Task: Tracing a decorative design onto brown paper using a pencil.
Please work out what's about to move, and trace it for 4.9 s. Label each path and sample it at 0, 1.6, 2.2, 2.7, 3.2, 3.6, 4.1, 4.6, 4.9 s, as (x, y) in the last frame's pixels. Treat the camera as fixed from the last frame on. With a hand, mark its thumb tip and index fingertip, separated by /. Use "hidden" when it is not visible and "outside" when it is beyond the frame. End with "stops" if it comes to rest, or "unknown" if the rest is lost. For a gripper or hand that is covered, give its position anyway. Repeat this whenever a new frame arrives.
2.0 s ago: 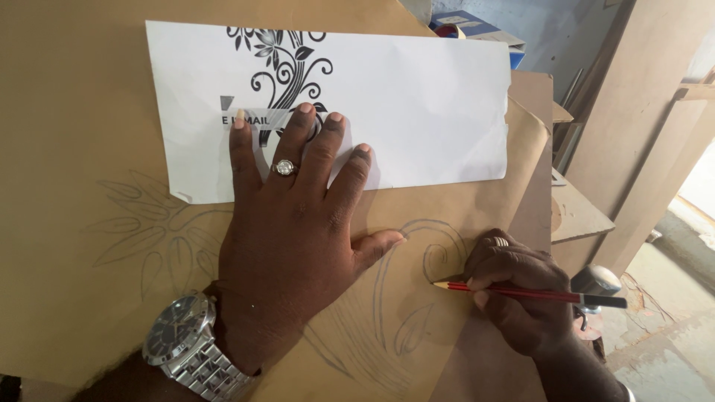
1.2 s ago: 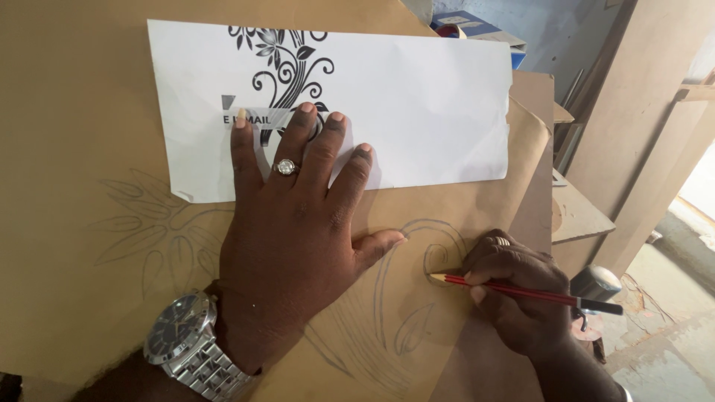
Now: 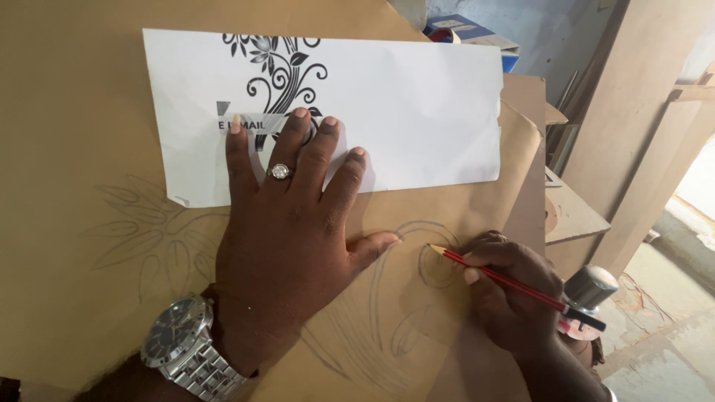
red and black pencil: (517, 286) (458, 297) hidden hidden (518, 297) (520, 284) stops
white paper with black floral design: (328, 114) (365, 139) (369, 130) (350, 118) (341, 122) (336, 122) stops
large brown paper sheet with pencil sketch: (207, 194) (211, 186) hidden hidden (280, 287) stops
left hand: (394, 244)/(353, 153) (399, 256)/(377, 174) (396, 251)/(378, 170) (391, 236)/(362, 151) (386, 238)/(359, 160) (382, 238)/(356, 160) stops
right hand: (469, 268)/(472, 262) (410, 357)/(435, 280) unknown

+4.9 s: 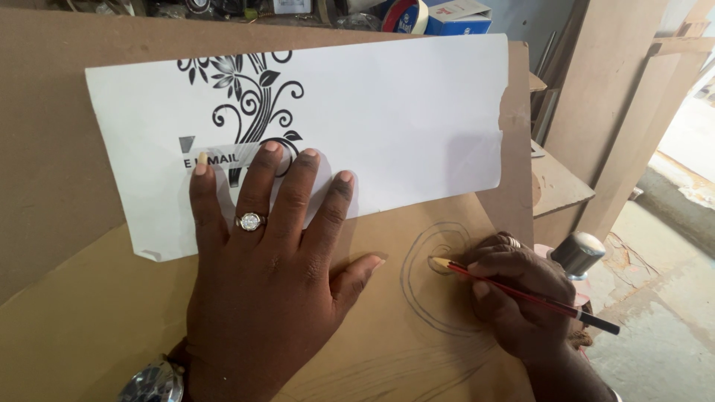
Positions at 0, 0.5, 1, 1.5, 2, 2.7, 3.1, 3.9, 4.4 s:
right hand: (478, 280)/(475, 268) (478, 281)/(475, 269) (477, 275)/(477, 268) (476, 276)/(479, 266) (480, 272)/(481, 264) (488, 271)/(488, 262) (491, 275)/(490, 267) (484, 269)/(480, 260) (476, 271)/(474, 262)

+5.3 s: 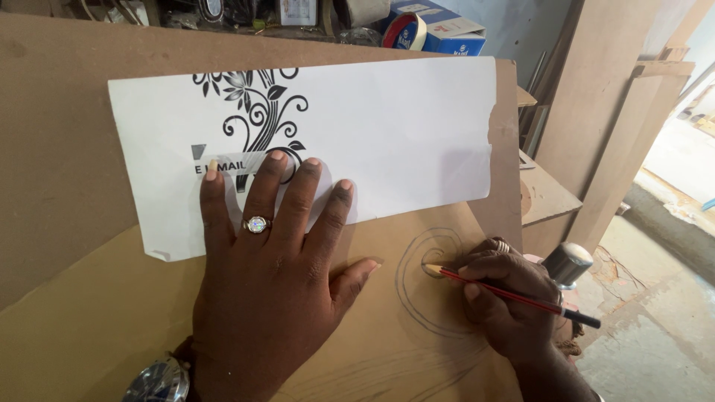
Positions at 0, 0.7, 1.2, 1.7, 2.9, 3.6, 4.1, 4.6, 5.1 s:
red and black pencil: (511, 294) (532, 295) (532, 296) (531, 296) (531, 300) (524, 289) (526, 295) (526, 278) (505, 279)
white paper with black floral design: (313, 151) (315, 149) (314, 151) (317, 152) (332, 149) (327, 149) (340, 145) (317, 130) (331, 134)
left hand: (371, 267)/(337, 190) (371, 267)/(338, 189) (371, 268)/(337, 191) (372, 267)/(339, 190) (370, 262)/(343, 194) (364, 268)/(338, 210) (366, 279)/(341, 214) (359, 264)/(335, 202) (363, 270)/(340, 207)
right hand: (468, 282)/(466, 273) (492, 275)/(488, 267) (492, 277)/(486, 270) (492, 277)/(485, 269) (491, 283)/(487, 273) (492, 279)/(482, 263) (497, 283)/(485, 267) (507, 271)/(498, 247) (497, 275)/(491, 255)

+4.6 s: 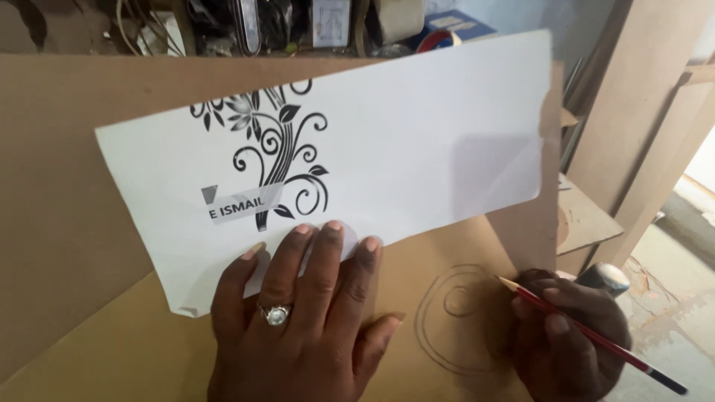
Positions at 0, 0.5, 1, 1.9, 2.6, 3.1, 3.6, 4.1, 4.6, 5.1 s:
red and black pencil: (590, 337) (561, 334) (545, 336) outside outside outside outside outside outside outside
white paper with black floral design: (344, 166) (359, 170) (380, 186) (443, 169) (382, 180) (374, 178) (380, 179) (374, 189) (395, 182) (383, 183)
large brown paper sheet with pencil sketch: (285, 357) (285, 357) (285, 357) (159, 354) (201, 342) stops
left hand: (391, 320)/(364, 248) (396, 326)/(369, 254) (409, 364)/(382, 275) (414, 332)/(409, 240) (405, 329)/(382, 255) (403, 322)/(379, 249) (405, 325)/(381, 252) (403, 321)/(377, 250) (409, 337)/(386, 260) (404, 328)/(376, 261)
right hand: (564, 326)/(551, 296) (550, 329)/(542, 304) (536, 358)/(533, 332) outside outside unknown

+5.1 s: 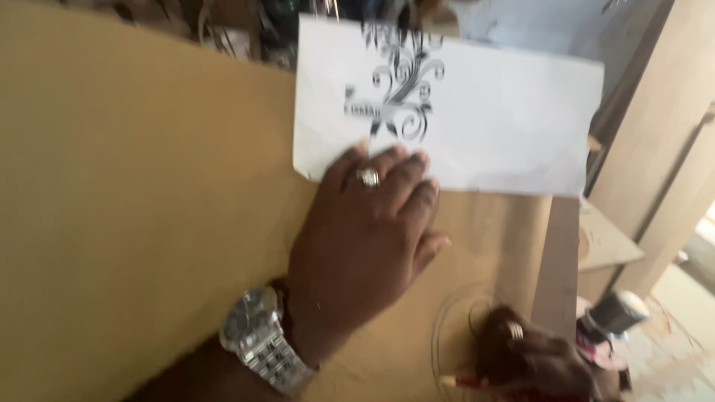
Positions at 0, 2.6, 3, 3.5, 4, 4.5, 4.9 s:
red and black pencil: (508, 390) (539, 378) (537, 354) (531, 357) (530, 364) stops
right hand: (498, 373)/(500, 367) outside (494, 351)/(492, 335) (486, 351)/(489, 339) (485, 356)/(490, 345) (485, 359)/(488, 348) (486, 364)/(486, 348)

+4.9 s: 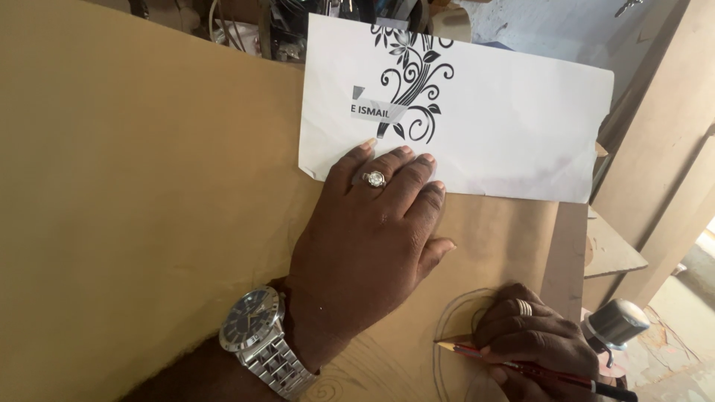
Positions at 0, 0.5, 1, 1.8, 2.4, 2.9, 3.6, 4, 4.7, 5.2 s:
red and black pencil: (536, 372) (536, 373) (536, 370) (535, 370) (538, 364) (538, 363) (540, 358) (541, 359) (561, 352) (570, 341)
white paper with black floral design: (452, 115) (452, 114) (453, 114) (451, 116) (453, 115) (452, 116) (453, 115) (453, 117) (452, 116) (423, 114)
large brown paper sheet with pencil sketch: (259, 239) (259, 239) (259, 239) (259, 239) (259, 239) (259, 239) (259, 239) (259, 239) (259, 239) (282, 265)
right hand: (491, 368)/(491, 352) (487, 369)/(488, 353) (490, 368)/(489, 352) (488, 366)/(491, 349) (496, 356)/(495, 338) (496, 348)/(493, 334) (497, 351)/(495, 334) (500, 341)/(498, 326) (513, 335)/(514, 319) (527, 327)/(532, 310)

